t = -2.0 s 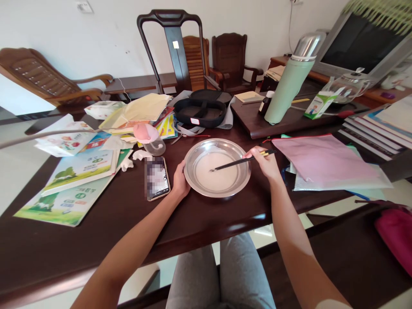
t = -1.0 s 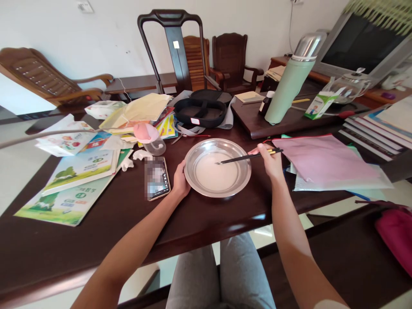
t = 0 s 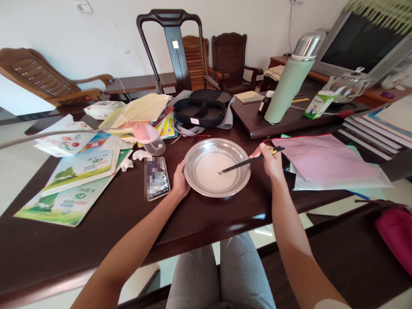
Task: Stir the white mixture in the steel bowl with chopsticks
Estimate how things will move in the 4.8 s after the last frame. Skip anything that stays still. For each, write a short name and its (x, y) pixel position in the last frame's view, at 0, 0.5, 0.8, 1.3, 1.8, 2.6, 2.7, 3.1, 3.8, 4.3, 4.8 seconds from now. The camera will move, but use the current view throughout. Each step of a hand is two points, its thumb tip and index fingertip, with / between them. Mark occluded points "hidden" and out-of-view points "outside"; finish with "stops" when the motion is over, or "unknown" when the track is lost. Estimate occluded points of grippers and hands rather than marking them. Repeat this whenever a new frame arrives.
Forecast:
right hand: (260, 143)/(256, 158) (255, 146)/(253, 159) (262, 142)/(258, 157) (259, 144)/(257, 159) (255, 146)/(254, 160) (259, 143)/(257, 158) (252, 148)/(251, 160) (252, 148)/(250, 160) (258, 143)/(256, 158) (254, 146)/(253, 159) (251, 148)/(251, 159)

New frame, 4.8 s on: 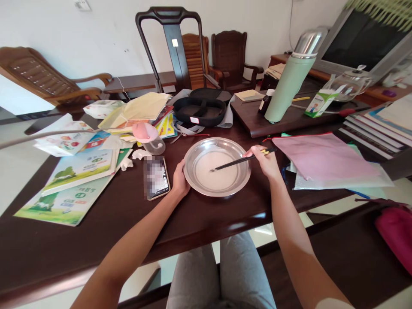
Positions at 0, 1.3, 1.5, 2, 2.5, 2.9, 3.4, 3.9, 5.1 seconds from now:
pair of black chopsticks: (245, 159) (244, 159) (253, 157) (251, 159) (245, 160) stops
right hand: (251, 147)/(251, 158) (251, 148)/(250, 159) (259, 141)/(256, 156) (258, 143)/(256, 158) (252, 147)/(250, 159) stops

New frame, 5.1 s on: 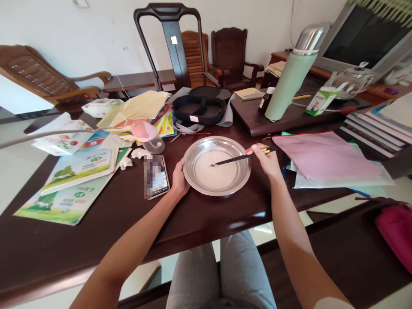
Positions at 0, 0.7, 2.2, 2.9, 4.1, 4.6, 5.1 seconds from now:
right hand: (252, 145)/(250, 156) (252, 145)/(251, 158) (260, 141)/(255, 155) (255, 144)/(250, 155) (251, 146)/(249, 157) (257, 142)/(254, 156) (257, 142)/(253, 157)

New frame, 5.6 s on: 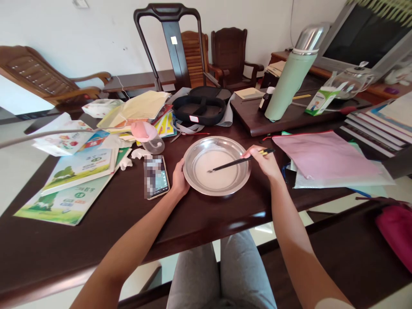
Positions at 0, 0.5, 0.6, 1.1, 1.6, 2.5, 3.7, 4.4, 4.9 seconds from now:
pair of black chopsticks: (243, 160) (243, 158) (250, 155) (253, 156) (248, 159) (244, 157) (243, 158) (252, 157) (250, 159)
right hand: (250, 149)/(246, 159) (251, 147)/(248, 158) (256, 142)/(253, 156) (258, 141)/(253, 156) (254, 144)/(252, 158) (251, 146)/(249, 158) (249, 148)/(247, 158) (259, 141)/(255, 156) (256, 144)/(253, 159)

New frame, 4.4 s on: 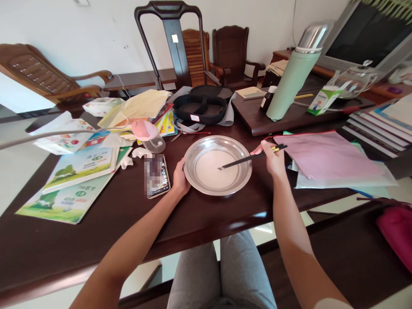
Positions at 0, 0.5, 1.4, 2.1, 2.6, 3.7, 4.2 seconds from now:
pair of black chopsticks: (254, 156) (251, 158) (250, 159) (247, 155) (252, 154) (248, 160) (246, 160)
right hand: (260, 141)/(256, 156) (257, 144)/(254, 159) (257, 144)/(253, 158) (254, 145)/(252, 157) (258, 141)/(255, 154) (255, 145)/(252, 158) (252, 147)/(250, 159)

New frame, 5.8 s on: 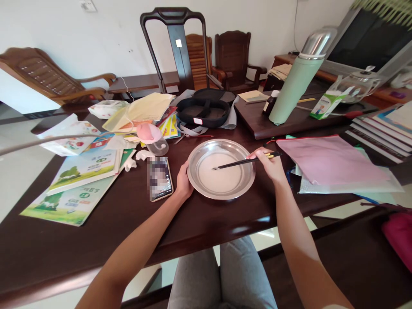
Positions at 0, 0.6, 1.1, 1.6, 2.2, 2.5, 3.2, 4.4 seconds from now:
pair of black chopsticks: (248, 160) (256, 159) (257, 158) (258, 158) (257, 162) (257, 159) (252, 164) (251, 159)
right hand: (256, 151)/(253, 161) (263, 145)/(258, 158) (264, 145)/(260, 159) (266, 144)/(260, 158) (264, 146)/(258, 160) (262, 145)/(258, 159) (259, 148)/(256, 162) (258, 148)/(255, 159)

